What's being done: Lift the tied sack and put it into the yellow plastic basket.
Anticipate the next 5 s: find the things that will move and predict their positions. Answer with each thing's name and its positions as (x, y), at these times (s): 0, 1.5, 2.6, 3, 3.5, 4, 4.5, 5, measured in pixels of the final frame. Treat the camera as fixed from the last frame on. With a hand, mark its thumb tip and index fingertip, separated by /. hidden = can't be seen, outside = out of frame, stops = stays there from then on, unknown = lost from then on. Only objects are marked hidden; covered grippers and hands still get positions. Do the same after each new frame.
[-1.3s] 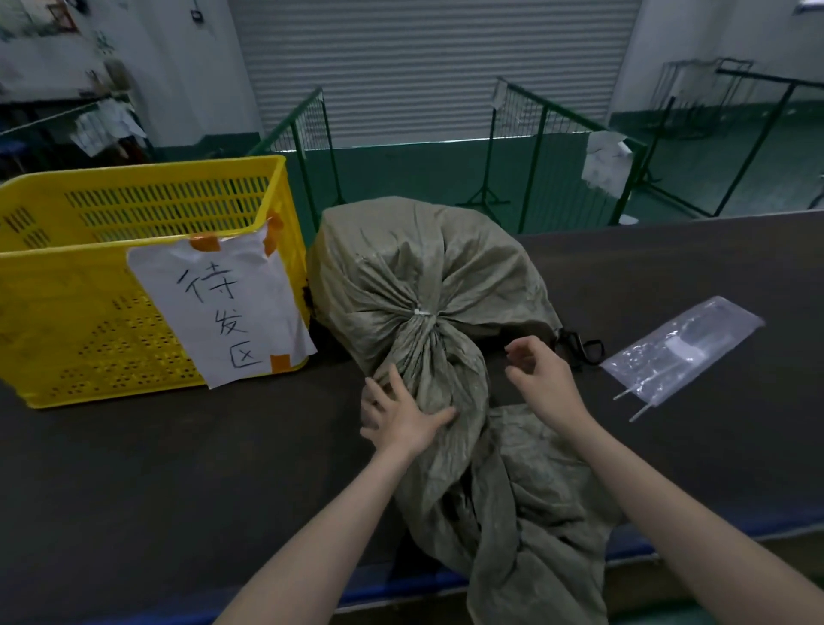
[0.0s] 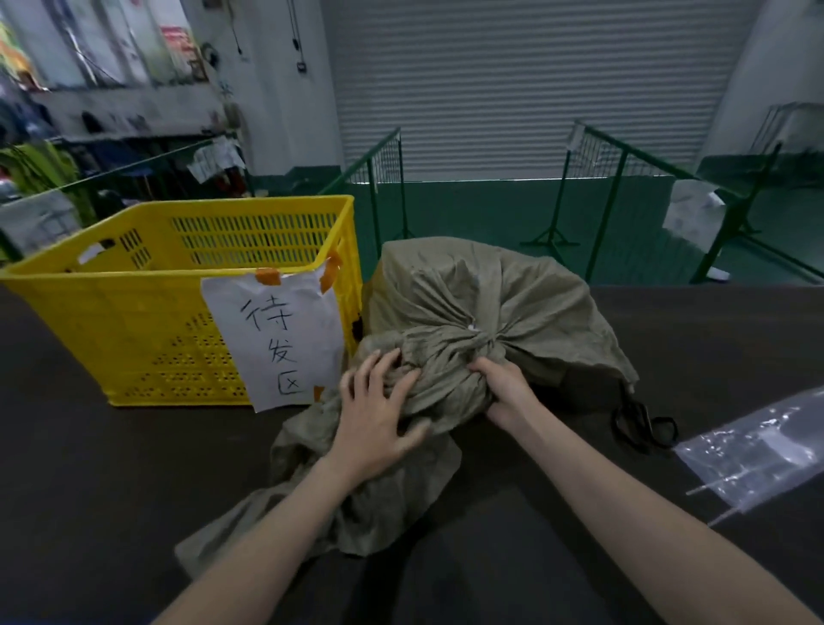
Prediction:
grey-green tied woven sack: (463, 341) (473, 334) (505, 308) (412, 92) (135, 63) (93, 186) (170, 238) (169, 254)
left hand: (423, 419)/(413, 373) (405, 275)/(433, 236) (498, 236)/(495, 222) (361, 45)/outside outside outside/(6, 64) (122, 179)/(136, 154) (118, 202)/(116, 203)
right hand: (464, 368)/(460, 351) (496, 273)/(517, 275) (566, 262)/(554, 242) (499, 49)/(482, 5) outside (141, 115)/(110, 90) (208, 190)/(211, 179) (209, 193)/(235, 186)

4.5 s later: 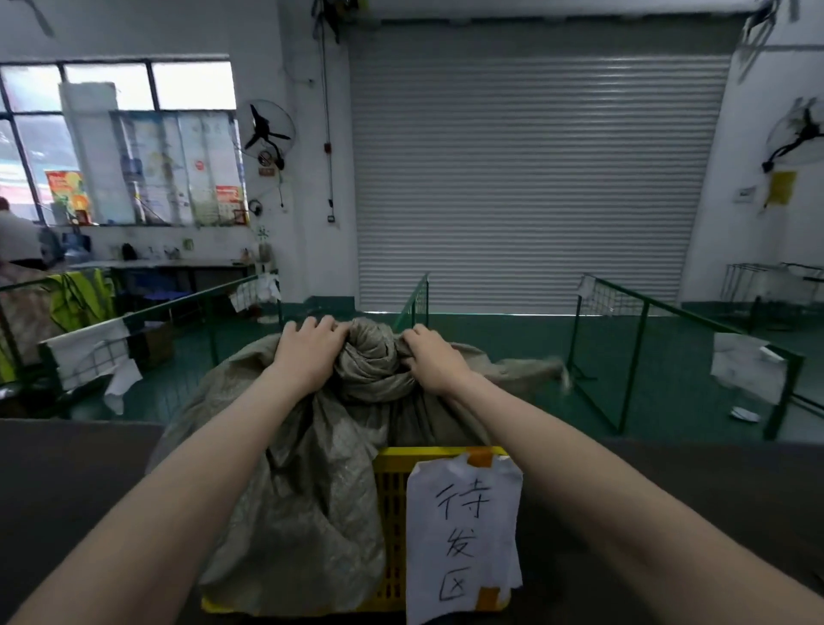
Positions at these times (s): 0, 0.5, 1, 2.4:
grey-green tied woven sack: (360, 406) (346, 420) (403, 400) (403, 404)
left hand: (331, 347)/(342, 322) (310, 367)/(299, 365) (361, 312)/(366, 307) (408, 426)/(410, 434)
right hand: (410, 358)/(407, 346) (403, 359)/(415, 350) (393, 379)/(401, 348) (433, 407)/(438, 364)

